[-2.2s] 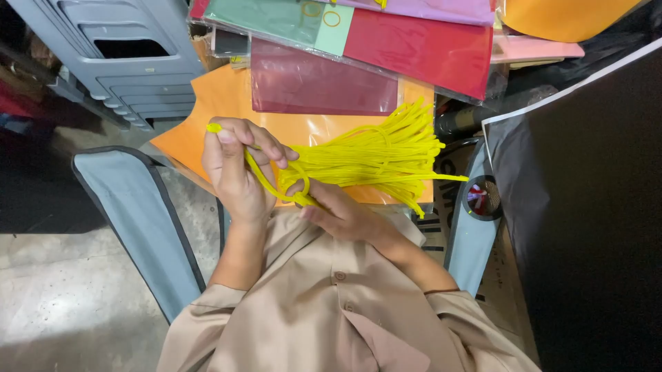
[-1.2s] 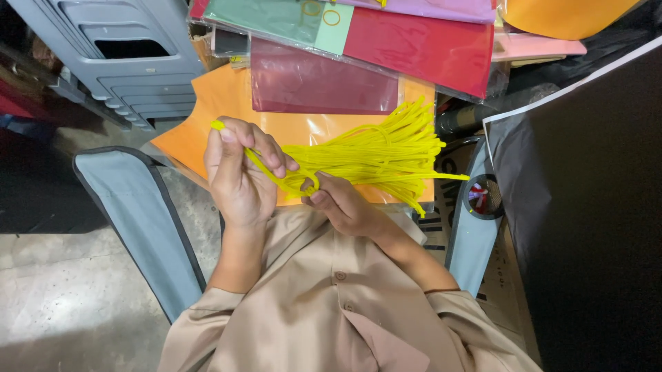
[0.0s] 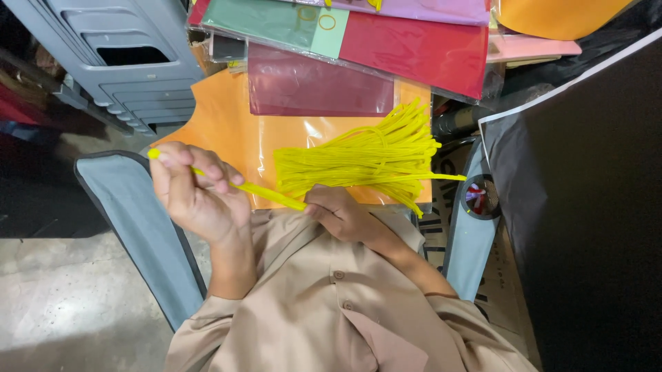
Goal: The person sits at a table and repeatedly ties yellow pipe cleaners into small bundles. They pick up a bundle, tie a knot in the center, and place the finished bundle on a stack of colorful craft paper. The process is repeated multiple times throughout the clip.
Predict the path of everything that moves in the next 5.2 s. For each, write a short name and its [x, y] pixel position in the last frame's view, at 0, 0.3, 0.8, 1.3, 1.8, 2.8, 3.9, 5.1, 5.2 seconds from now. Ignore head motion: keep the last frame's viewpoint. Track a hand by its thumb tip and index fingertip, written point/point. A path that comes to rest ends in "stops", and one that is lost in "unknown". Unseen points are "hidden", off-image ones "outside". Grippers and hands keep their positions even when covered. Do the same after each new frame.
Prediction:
small twisted bunch of yellow pipe cleaners: [290, 203] [288, 202] [308, 170] [312, 164] [309, 175] [333, 192] [334, 171] [327, 186] [331, 174]
left hand: [163, 158]/[184, 162] [146, 156]/[170, 160] [237, 130]/[239, 92] [314, 157]/[331, 170] [306, 181]/[309, 202] [307, 197]/[309, 200] [310, 182]/[317, 179] [313, 191]/[311, 198] [306, 189]/[311, 193]
right hand: [307, 203]/[314, 220] [305, 205]/[297, 218] [316, 181]/[313, 204] [318, 187]/[299, 175] [319, 177]/[314, 167] [330, 183]/[337, 193] [335, 163]/[356, 183] [329, 185]/[350, 193] [336, 176]/[356, 191]

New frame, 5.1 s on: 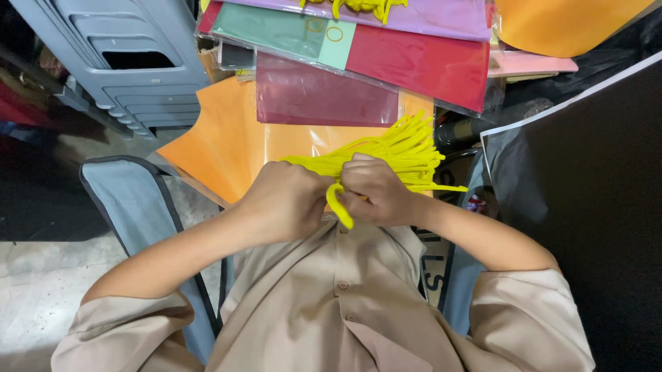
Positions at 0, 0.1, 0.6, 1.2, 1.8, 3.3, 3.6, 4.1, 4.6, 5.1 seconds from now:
small twisted bunch of yellow pipe cleaners: [334, 193] [338, 182] [336, 187] [341, 184] [323, 163] [340, 173] [340, 173] [342, 177] [344, 184] [348, 173]
left hand: [320, 198]/[318, 205] [313, 196]/[318, 200] [322, 205]/[326, 223] [319, 191]/[321, 199] [330, 172]/[325, 174] [332, 192]/[330, 192] [335, 185]/[340, 181] [332, 189]/[339, 188] [337, 198]/[342, 198] [333, 199]/[332, 201]
right hand: [337, 193]/[356, 200] [343, 183]/[362, 198] [345, 196]/[338, 194] [337, 177]/[357, 185] [346, 147]/[350, 141] [351, 184]/[364, 199] [343, 187]/[353, 200] [340, 191]/[349, 201] [349, 197]/[351, 210] [363, 185]/[361, 197]

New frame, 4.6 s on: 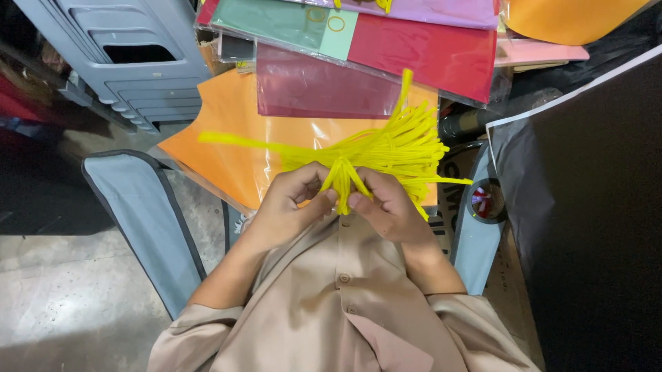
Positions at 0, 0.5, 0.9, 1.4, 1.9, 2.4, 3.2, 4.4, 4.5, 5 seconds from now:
small twisted bunch of yellow pipe cleaners: [343, 178] [348, 166] [337, 173] [340, 171] [345, 169] [329, 173] [322, 180] [334, 161] [336, 158] [316, 158]
left hand: [336, 192]/[341, 191] [332, 192]/[332, 194] [333, 180]/[334, 177] [335, 176]/[330, 186] [341, 173]/[340, 176] [340, 173]/[354, 144] [318, 159]/[353, 151] [340, 170]/[352, 163] [344, 175]/[355, 174] [330, 170]/[339, 174]
right hand: [349, 190]/[351, 204] [362, 178]/[361, 190] [340, 193]/[348, 199] [346, 188]/[352, 197] [349, 178]/[338, 187] [331, 190]/[320, 203] [327, 192]/[329, 225] [329, 183]/[340, 218] [338, 178]/[327, 211] [345, 176]/[351, 190]

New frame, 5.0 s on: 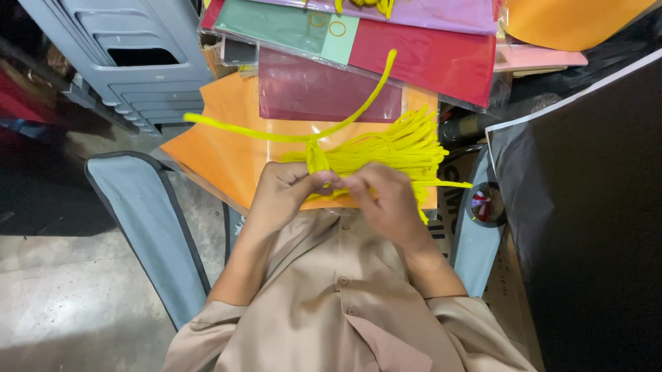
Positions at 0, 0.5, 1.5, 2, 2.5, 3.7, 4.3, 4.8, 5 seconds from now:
small twisted bunch of yellow pipe cleaners: [318, 160] [342, 177] [320, 152] [325, 152] [324, 154] [316, 173] [320, 174] [329, 164] [327, 161]
left hand: [331, 172]/[340, 176] [347, 194]/[353, 196] [338, 161]/[345, 171] [340, 166]/[343, 176] [339, 168]/[347, 167] [284, 178]/[299, 162] [313, 177]/[322, 176] [331, 173]/[342, 172] [330, 171]/[337, 194]
right hand: [345, 177]/[352, 192] [350, 160]/[351, 158] [339, 174]/[339, 169] [340, 171]/[324, 166] [333, 179]/[321, 200] [326, 190]/[322, 213] [327, 189]/[319, 210] [334, 178]/[325, 189] [334, 181]/[321, 206]

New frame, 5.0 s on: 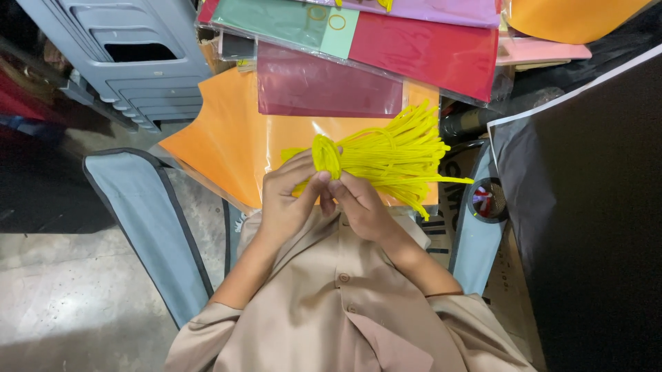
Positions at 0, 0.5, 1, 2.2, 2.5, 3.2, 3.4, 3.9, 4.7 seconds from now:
small twisted bunch of yellow pipe cleaners: [326, 158] [299, 182] [292, 184] [298, 188] [291, 184] [288, 176] [290, 177] [296, 173] [313, 171]
left hand: [329, 169]/[336, 191] [313, 173]/[342, 155] [318, 187]/[336, 142] [308, 186]/[336, 162] [322, 184]/[355, 154] [308, 171]/[332, 118] [309, 173]/[331, 117] [329, 176]/[341, 131] [311, 174]/[303, 118]
right hand: [333, 179]/[320, 204] [321, 195]/[330, 217] [315, 188]/[330, 214] [324, 193]/[333, 213] [321, 188]/[329, 207] [325, 190]/[323, 164] [329, 180]/[326, 169] [331, 175]/[329, 168] [348, 160]/[341, 164]

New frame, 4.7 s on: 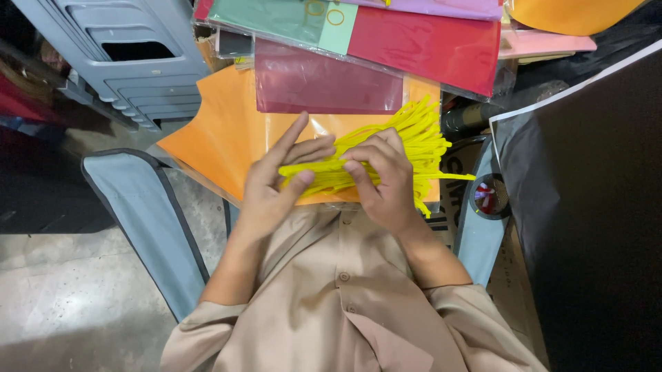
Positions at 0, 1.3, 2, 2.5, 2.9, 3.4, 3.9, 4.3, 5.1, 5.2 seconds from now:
small twisted bunch of yellow pipe cleaners: [313, 168] [326, 171] [324, 166] [341, 185] [332, 180] [327, 163] [323, 150] [323, 148] [307, 169] [317, 180]
left hand: [311, 171]/[302, 114] [321, 166]/[323, 192] [317, 170]/[313, 190] [322, 191]/[326, 202] [323, 181]/[329, 195] [305, 175]/[308, 185] [310, 150]/[318, 163] [296, 167]/[305, 160] [302, 170]/[307, 184] [308, 182]/[311, 193]
right hand: [349, 157]/[342, 161] [416, 151]/[407, 120] [335, 166]/[333, 168] [339, 169]/[351, 177] [343, 181]/[346, 190] [356, 154]/[343, 164] [328, 161]/[331, 172] [324, 151]/[324, 170] [341, 169]/[343, 148] [329, 185]/[335, 160]

